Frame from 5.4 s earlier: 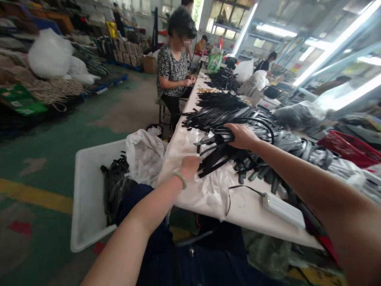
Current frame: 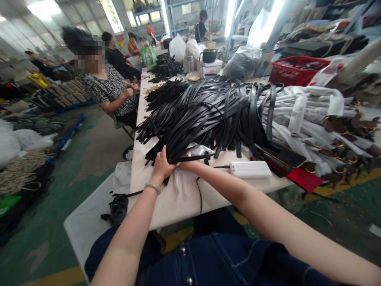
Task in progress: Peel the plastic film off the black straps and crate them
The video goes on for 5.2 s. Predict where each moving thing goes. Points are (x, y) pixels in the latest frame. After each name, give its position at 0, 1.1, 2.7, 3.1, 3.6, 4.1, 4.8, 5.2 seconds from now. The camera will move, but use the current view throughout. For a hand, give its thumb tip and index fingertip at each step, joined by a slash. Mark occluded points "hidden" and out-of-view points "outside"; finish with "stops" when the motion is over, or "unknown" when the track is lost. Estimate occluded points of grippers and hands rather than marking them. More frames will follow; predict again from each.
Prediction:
black strap: (192, 159) (180, 160) (174, 190) (184, 211) (182, 193) (173, 191) (169, 175) (170, 175)
translucent plastic film sleeve: hidden (184, 177) hidden (176, 213) (171, 195) (164, 191) (160, 189) (165, 185)
bunch of white plastic film: (193, 163) (188, 169) stops
left hand: (174, 162)/(165, 146) (183, 185)/(189, 181) unknown
right hand: (172, 164)/(173, 158) (190, 164)/(186, 163) (170, 191)/(164, 182) (176, 213)/(172, 204) (174, 198)/(174, 196) (164, 198)/(170, 200) (163, 187)/(165, 186) (165, 188)/(169, 187)

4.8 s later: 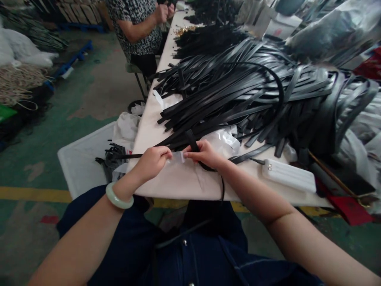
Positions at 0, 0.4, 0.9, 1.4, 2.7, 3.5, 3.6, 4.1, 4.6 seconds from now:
black strap: (193, 145) (194, 145) (193, 149) (193, 149) (191, 148) (190, 150) (190, 150) (190, 147) (179, 155)
translucent plastic film sleeve: (177, 157) (184, 154) (186, 159) (183, 157) (183, 160) (183, 160) (183, 160) (184, 157) (162, 156)
left hand: (169, 155)/(172, 161) (181, 155)/(177, 156) (182, 157)/(183, 163) (181, 156)/(179, 164) (182, 154)/(181, 166) (182, 153)/(180, 164) (182, 153)/(180, 164) (185, 158)/(182, 159) (163, 148)/(165, 156)
right hand: (183, 157)/(182, 156) (185, 159)/(187, 159) (185, 159)/(191, 164) (187, 159)/(188, 164) (186, 161)/(184, 161) (186, 164)/(187, 164) (186, 163)/(187, 163) (186, 160)/(189, 159) (184, 157)/(188, 168)

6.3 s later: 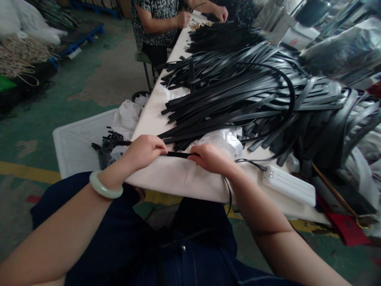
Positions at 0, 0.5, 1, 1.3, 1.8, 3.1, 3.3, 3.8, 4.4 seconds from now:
black strap: (178, 155) (180, 160) (177, 160) (160, 160) (154, 155) (181, 159) (177, 160) (188, 153) (144, 147)
translucent plastic film sleeve: (134, 148) (135, 146) (126, 153) (106, 155) (99, 147) (124, 154) (127, 154) (131, 154) (100, 158)
left hand: (168, 153)/(170, 156) (171, 151)/(174, 155) (171, 156)/(174, 161) (150, 154)/(152, 159) (143, 150)/(145, 154) (174, 155)/(176, 159) (171, 158)/(172, 162) (171, 153)/(173, 156) (136, 147)/(136, 148)
right hand: (186, 160)/(190, 162) (187, 157)/(189, 157) (181, 161)/(184, 163) (173, 164)/(176, 162) (161, 159)/(165, 158) (176, 165)/(180, 169) (181, 165)/(189, 171) (204, 157)/(200, 140) (137, 160)/(149, 155)

